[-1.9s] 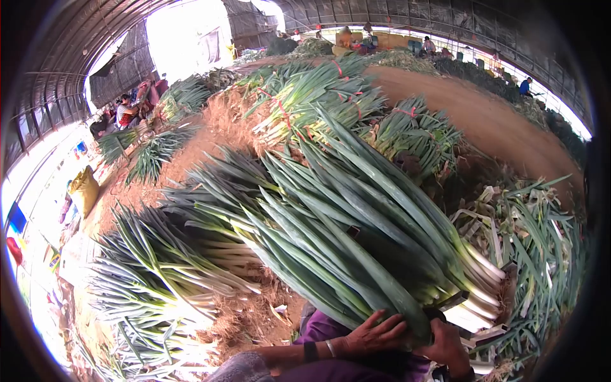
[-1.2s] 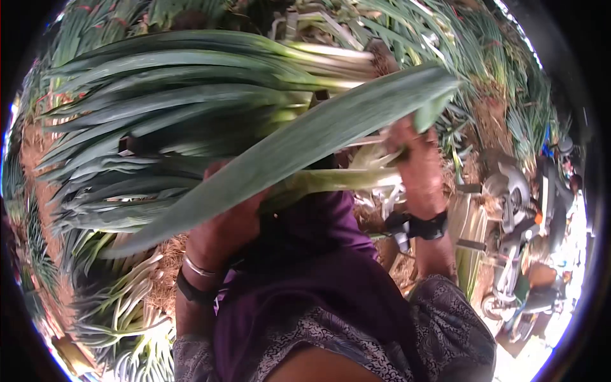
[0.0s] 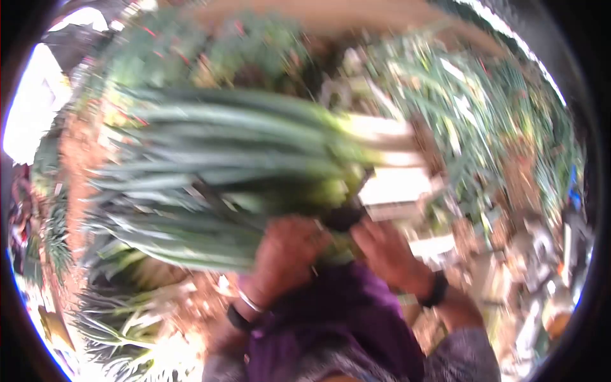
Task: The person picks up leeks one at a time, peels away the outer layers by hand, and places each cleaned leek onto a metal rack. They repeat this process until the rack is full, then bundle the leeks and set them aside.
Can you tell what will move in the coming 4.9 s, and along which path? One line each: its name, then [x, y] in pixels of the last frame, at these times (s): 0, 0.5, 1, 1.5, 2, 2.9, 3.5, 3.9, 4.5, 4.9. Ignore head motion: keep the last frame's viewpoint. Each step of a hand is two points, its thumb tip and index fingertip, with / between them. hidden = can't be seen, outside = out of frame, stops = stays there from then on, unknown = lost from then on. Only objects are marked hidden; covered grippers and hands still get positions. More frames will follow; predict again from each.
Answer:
thick leek with broad dark leaves: [296, 248] [292, 246] [277, 244] [300, 244] [306, 244] [317, 244] [299, 241] [302, 243] [302, 258] [317, 216]
pale outer leek leaf: hidden hidden [329, 252] [410, 247] [532, 240] hidden hidden hidden hidden hidden
left hand: [305, 260]/[325, 238] [306, 264]/[319, 237] [290, 267]/[297, 253] [306, 245]/[318, 226] [296, 249]/[311, 227] [305, 245]/[317, 228] [296, 299]/[301, 277] [294, 262]/[306, 234] [288, 291]/[301, 245] [311, 268]/[297, 186]
right hand: [363, 253]/[356, 230] [364, 260]/[366, 254] [352, 250]/[355, 248] [437, 219]/[431, 213] [565, 232]/[563, 228] [391, 267]/[398, 243] [382, 253]/[388, 230] [380, 258]/[383, 238] [382, 263]/[386, 238] [389, 226]/[396, 197]

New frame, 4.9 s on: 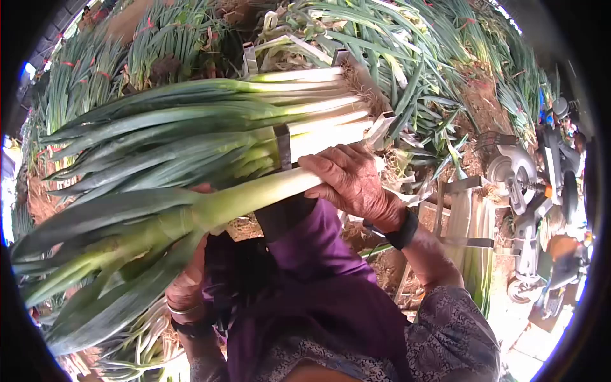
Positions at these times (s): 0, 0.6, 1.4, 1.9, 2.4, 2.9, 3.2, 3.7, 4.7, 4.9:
thick leek with broad dark leaves: [200, 213] [233, 153] [265, 124] [263, 126] [253, 111] [257, 130] [260, 128] [267, 126] [268, 134] [270, 131]
left hand: [192, 278]/[174, 186] [234, 180]/[219, 149] [234, 149]/[243, 101] [247, 168]/[260, 144] [247, 153]/[256, 126] [255, 162]/[258, 137] [251, 171]/[257, 147] [244, 151]/[254, 114] [258, 150]/[261, 114] [258, 146]/[259, 107]
right hand: [308, 195]/[304, 158] [269, 157]/[265, 116] [277, 106]/[282, 116] [273, 130]/[275, 107] [271, 111]/[276, 93] [270, 132]/[278, 120] [271, 131]/[275, 119] [278, 130]/[284, 115] [285, 135]/[284, 116] [289, 137]/[297, 112]

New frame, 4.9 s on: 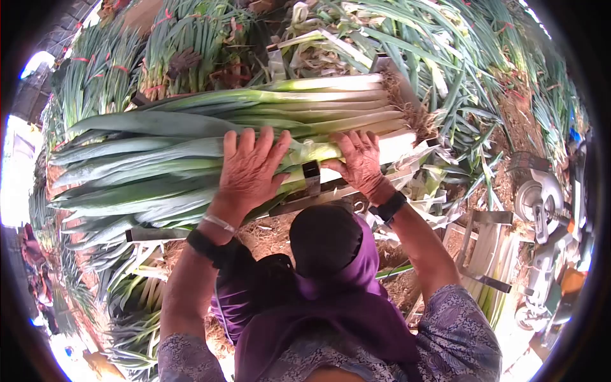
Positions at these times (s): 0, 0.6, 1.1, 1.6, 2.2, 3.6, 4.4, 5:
thick leek with broad dark leaves: [298, 153] [302, 136] [303, 142] [292, 142] [264, 134] [296, 139] stops
left hand: [282, 176]/[285, 132] [284, 160]/[287, 117] [284, 163]/[288, 123] [284, 165]/[287, 125] [281, 171]/[271, 144] [133, 230]/[135, 225] [143, 216]/[144, 212] [140, 221]/[142, 218]
right hand: [319, 164]/[330, 134] [321, 151]/[331, 127] [322, 147]/[331, 129] [345, 104]/[344, 103] [332, 122]/[339, 120] [270, 233]/[278, 226] [267, 226]/[263, 217] [270, 223]/[268, 215]

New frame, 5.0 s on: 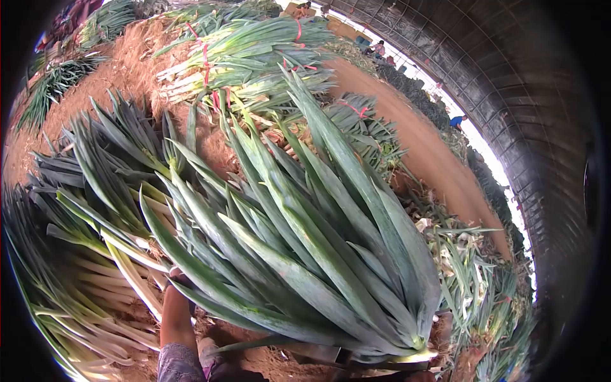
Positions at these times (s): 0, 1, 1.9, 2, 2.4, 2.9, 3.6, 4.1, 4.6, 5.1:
leek with short pale green leaves: [176, 172] hidden outside outside outside outside outside outside outside outside

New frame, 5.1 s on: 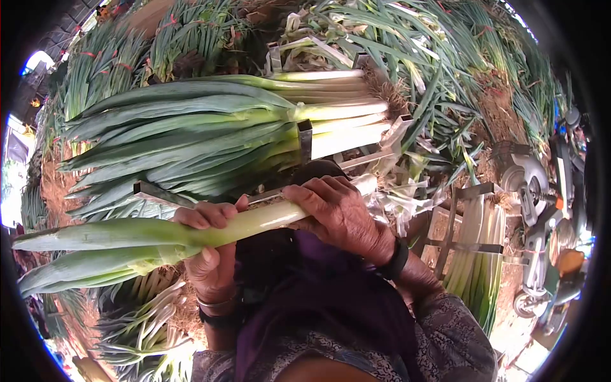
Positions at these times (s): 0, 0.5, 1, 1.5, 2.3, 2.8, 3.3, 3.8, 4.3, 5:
leek with short pale green leaves: [205, 234] [257, 125] [273, 120] [273, 120] [289, 122] [279, 118] [291, 108] stops
left hand: [210, 263]/[197, 218] [230, 192]/[230, 183] [203, 157]/[199, 122] [85, 302]/[77, 288] [250, 142]/[262, 105] [276, 134]/[279, 118] [280, 142]/[285, 129] [279, 142]/[285, 132] [275, 150]/[282, 137] [278, 152]/[280, 146]
right hand: [294, 226]/[291, 190] [336, 130]/[340, 107] [340, 123]/[343, 105] [338, 123]/[338, 105] [338, 131]/[337, 111] [338, 127]/[339, 109] [338, 130]/[338, 109] [336, 138]/[337, 120] [344, 115]/[350, 103] [335, 110]/[340, 101]

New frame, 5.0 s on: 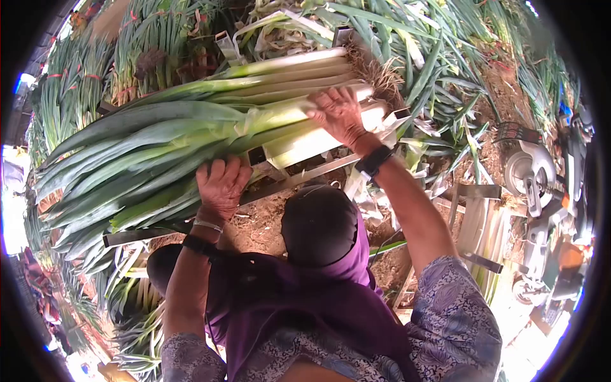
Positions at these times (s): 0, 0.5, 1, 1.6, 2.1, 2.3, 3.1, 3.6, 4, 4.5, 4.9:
leek with short pale green leaves: [248, 122] [252, 130] [249, 128] [251, 131] [237, 111] [242, 124] [244, 138] [240, 124] [263, 125] stops
left hand: [239, 176]/[240, 170] [240, 168]/[242, 116] [241, 160]/[231, 109] [236, 167]/[226, 116] [238, 166]/[234, 121] [239, 165]/[240, 121] [243, 168]/[234, 124] [231, 154]/[225, 142] [151, 273]/[126, 257] [203, 310]/[197, 305] [185, 307]/[180, 302]
right hand: [306, 114]/[313, 97] [304, 125]/[313, 110] [314, 120]/[321, 107] [289, 128]/[292, 112] [244, 130]/[246, 108] [256, 143]/[248, 121] [305, 111]/[312, 110] [300, 121]/[297, 105] [307, 117]/[305, 94] [305, 87]/[305, 69] [299, 80]/[300, 66]

